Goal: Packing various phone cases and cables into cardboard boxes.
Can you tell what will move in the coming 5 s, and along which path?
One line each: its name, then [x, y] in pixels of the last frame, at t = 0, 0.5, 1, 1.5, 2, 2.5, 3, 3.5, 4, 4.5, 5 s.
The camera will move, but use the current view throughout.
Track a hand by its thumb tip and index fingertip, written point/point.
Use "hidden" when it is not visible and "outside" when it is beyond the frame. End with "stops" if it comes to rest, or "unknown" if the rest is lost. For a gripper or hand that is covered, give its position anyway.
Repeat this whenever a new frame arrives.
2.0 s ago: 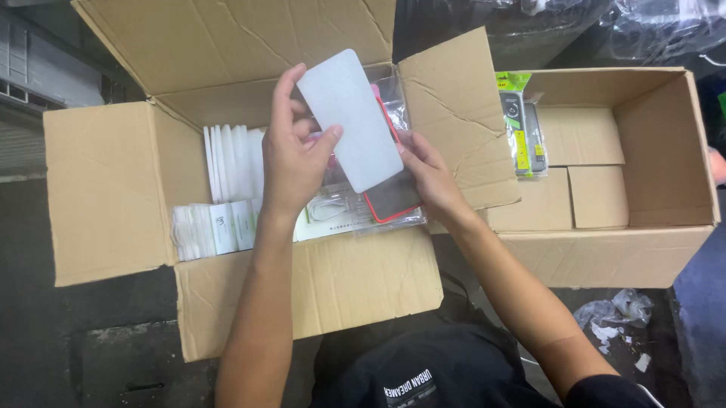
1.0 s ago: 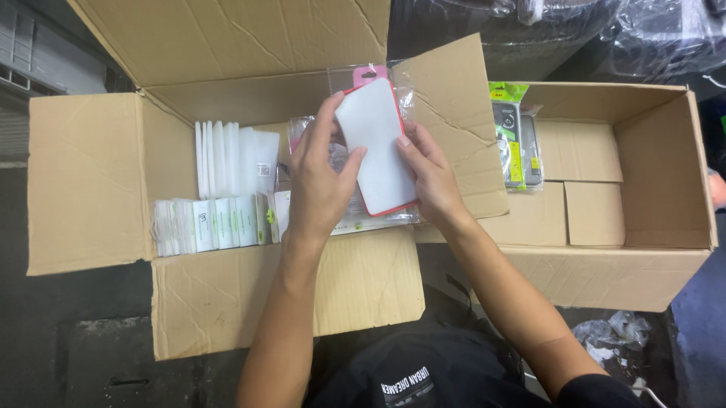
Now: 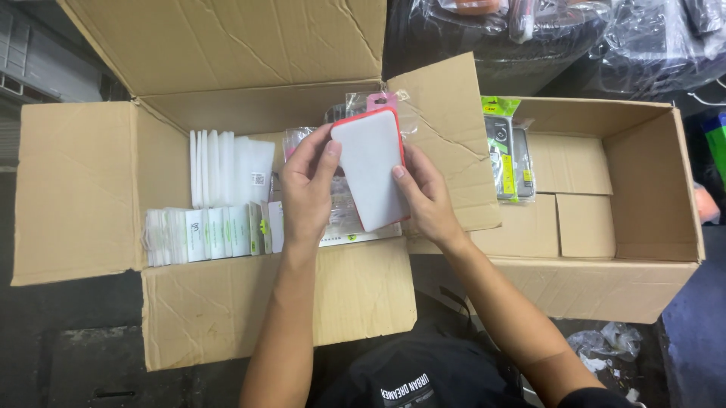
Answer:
red-edged phone case: [371, 170] [374, 171] [381, 169] [374, 168] [381, 159] [385, 149] [361, 185] [367, 189] [366, 200] [355, 187] [323, 153]
white foam insert: [371, 170] [374, 172] [380, 171] [372, 171] [380, 160] [385, 150] [360, 187] [367, 190] [366, 202] [355, 188] [322, 155]
clear plastic bag with pink tab: [374, 159] [377, 161] [383, 160] [378, 159] [385, 149] [392, 141] [361, 168] [361, 158] [361, 147] [356, 150] [372, 169]
left hand: [334, 145]/[336, 125] [342, 146]/[343, 132] [356, 168]/[355, 153] [356, 183]/[351, 171] [360, 190]/[353, 177] [369, 208]/[363, 194] [326, 152]/[326, 134] [341, 156]/[339, 140] [361, 163]/[352, 147] [335, 154]/[327, 138] [312, 157]/[298, 142]
right hand: [396, 169]/[392, 141] [396, 171]/[392, 142] [403, 168]/[397, 139] [398, 170]/[394, 143] [403, 160]/[398, 131] [407, 152]/[406, 123] [382, 182]/[375, 156] [382, 163]/[376, 150] [376, 155]/[374, 141] [371, 164]/[368, 146] [375, 183]/[375, 171]

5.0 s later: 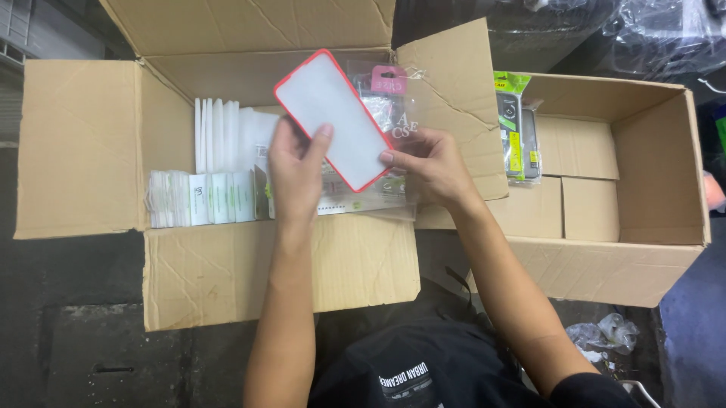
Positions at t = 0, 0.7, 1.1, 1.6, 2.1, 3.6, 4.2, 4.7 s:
red-edged phone case: [336, 120] [349, 165] stops
white foam insert: [336, 120] [349, 165] stops
clear plastic bag with pink tab: [383, 142] [438, 115] [445, 111] [440, 88] [425, 126] [389, 123] [341, 146] [345, 135]
left hand: [324, 125]/[311, 109] [345, 162]/[324, 131] [339, 157]/[320, 132] [403, 173]/[390, 155] [404, 169]/[396, 156] [334, 153]/[338, 151] [323, 164]/[331, 165] [278, 165]/[283, 164]
right hand: [386, 156]/[386, 145] [451, 112]/[442, 110] [458, 108]/[448, 105] [459, 112]/[440, 112] [452, 117]/[438, 125] [420, 141]/[410, 178] [364, 193]/[364, 86] [397, 168]/[376, 97]

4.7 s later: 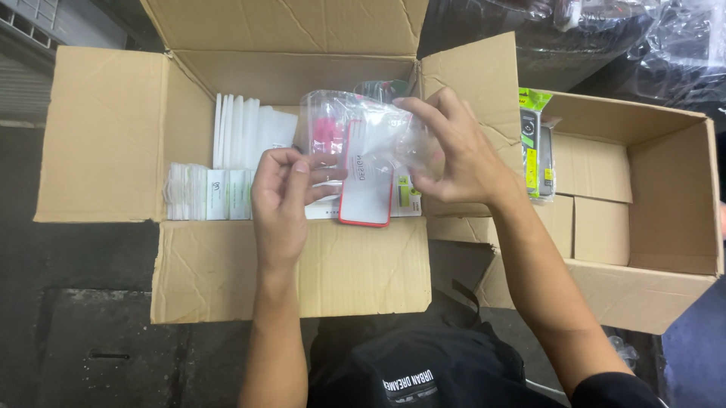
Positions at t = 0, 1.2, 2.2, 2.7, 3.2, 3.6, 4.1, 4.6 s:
clear plastic bag with pink tab: [369, 136] [392, 149] [414, 157] [418, 158] [424, 160] [433, 151] [431, 159] [431, 160]
left hand: [301, 162]/[306, 162] [334, 159]/[338, 162] [356, 165]/[349, 158] [350, 164]/[349, 161] [367, 174]/[374, 151] [350, 183]/[370, 162] [354, 200]/[369, 184] [369, 172]/[348, 142]
right hand: [417, 172]/[404, 100] [462, 183]/[414, 111] [412, 182]/[397, 117] [430, 183]/[402, 121] [441, 187]/[407, 129] [450, 184]/[420, 116] [433, 193]/[396, 123] [432, 180]/[391, 127]

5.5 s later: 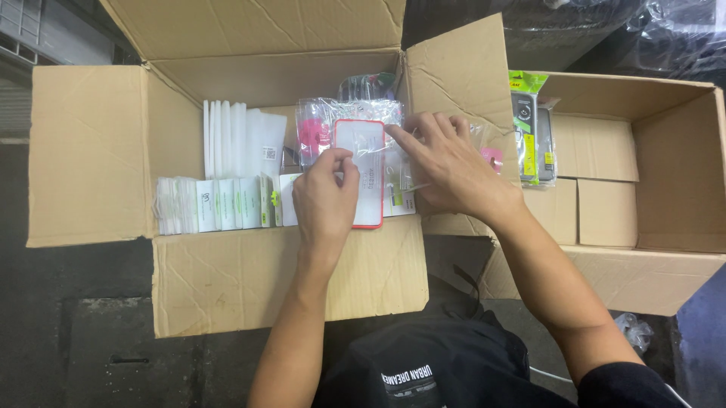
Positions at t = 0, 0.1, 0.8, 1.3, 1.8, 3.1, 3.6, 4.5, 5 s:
red-edged phone case: [360, 173] [360, 173] [360, 173] [360, 173] [360, 173] [302, 154] [313, 180] [344, 189] [342, 177]
white foam insert: [361, 173] [361, 173] [361, 173] [361, 173] [361, 173] [302, 154] [315, 179] [344, 189] [342, 177]
clear plastic bag with pink tab: [422, 159] [421, 159] [418, 158] [419, 154] [422, 158] [439, 141] [439, 141] [441, 160] [419, 159]
left hand: [348, 160]/[345, 153] [346, 159]/[347, 156] [340, 153]/[341, 155] [344, 153]/[352, 156] [361, 185]/[357, 145] [282, 172]/[271, 160] [294, 180]/[285, 160] [329, 169]/[326, 155] [325, 147]/[309, 132]
right hand: [430, 177]/[388, 125] [431, 179]/[390, 124] [430, 176]/[390, 126] [407, 198]/[377, 122] [427, 188]/[394, 124] [436, 177]/[421, 107] [429, 177]/[416, 110] [394, 211]/[380, 133] [382, 202]/[360, 127]

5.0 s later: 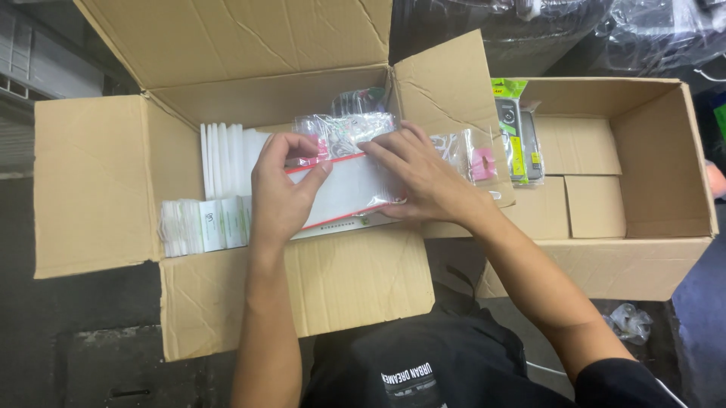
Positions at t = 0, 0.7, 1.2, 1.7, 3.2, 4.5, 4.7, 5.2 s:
red-edged phone case: [345, 192] [329, 144] [345, 154] [353, 161] [322, 182] [310, 217] [313, 218] [308, 207]
white foam insert: [345, 192] [327, 144] [337, 153] [338, 161] [322, 182] [310, 217] [313, 218] [308, 207]
clear plastic bag with pink tab: [420, 170] [392, 151] [388, 158] [381, 162] [329, 179] [311, 226] [314, 227] [309, 214]
left hand: [329, 164]/[313, 151] [280, 166]/[265, 145] [291, 175]/[280, 156] [299, 183]/[298, 164] [278, 165]/[279, 163] [265, 162]/[276, 151] [264, 168]/[278, 157] [243, 175]/[272, 157]
right hand: [385, 214]/[361, 143] [360, 179]/[353, 104] [349, 188]/[343, 112] [341, 194]/[335, 116] [312, 190]/[314, 115] [331, 151]/[322, 142] [333, 154]/[320, 139] [325, 159]/[320, 143]

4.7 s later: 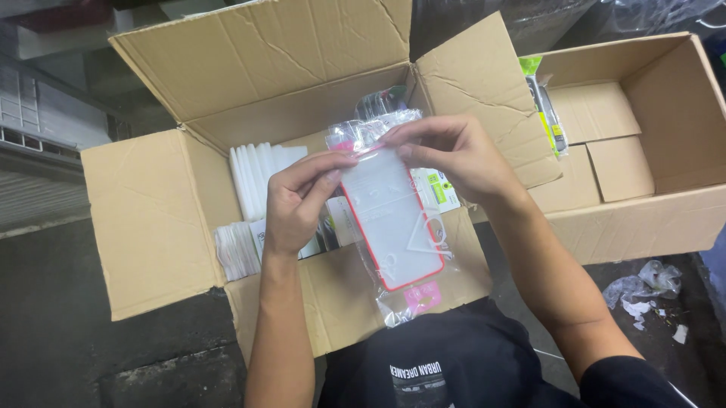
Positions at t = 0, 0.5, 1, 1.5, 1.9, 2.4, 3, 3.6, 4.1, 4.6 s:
red-edged phone case: [391, 219] [386, 208] [381, 193] [403, 185] [457, 175] [596, 97] [629, 60] [549, 117] [539, 119] [546, 117]
white foam insert: [391, 219] [386, 208] [381, 195] [403, 186] [457, 176] hidden hidden hidden hidden hidden
clear plastic bag with pink tab: [394, 227] [388, 215] [381, 195] [404, 185] [458, 175] [606, 95] [629, 47] [549, 112] [540, 114] [547, 112]
left hand: [336, 176]/[350, 164] [321, 186]/[349, 164] [365, 165]/[341, 136] [385, 156]/[364, 123] [432, 150]/[421, 112] [607, 119]/[618, 100] [635, 125]/[662, 87] [575, 148]/[570, 130] stops
right hand: [405, 154]/[389, 140] [393, 159]/[388, 144] [386, 160]/[394, 113] [408, 148]/[405, 134] [467, 141]/[460, 123] [669, 66]/[644, 49] [647, 103]/[633, 80] [562, 127]/[555, 129] [544, 136]/[554, 126] [548, 140]/[573, 103]

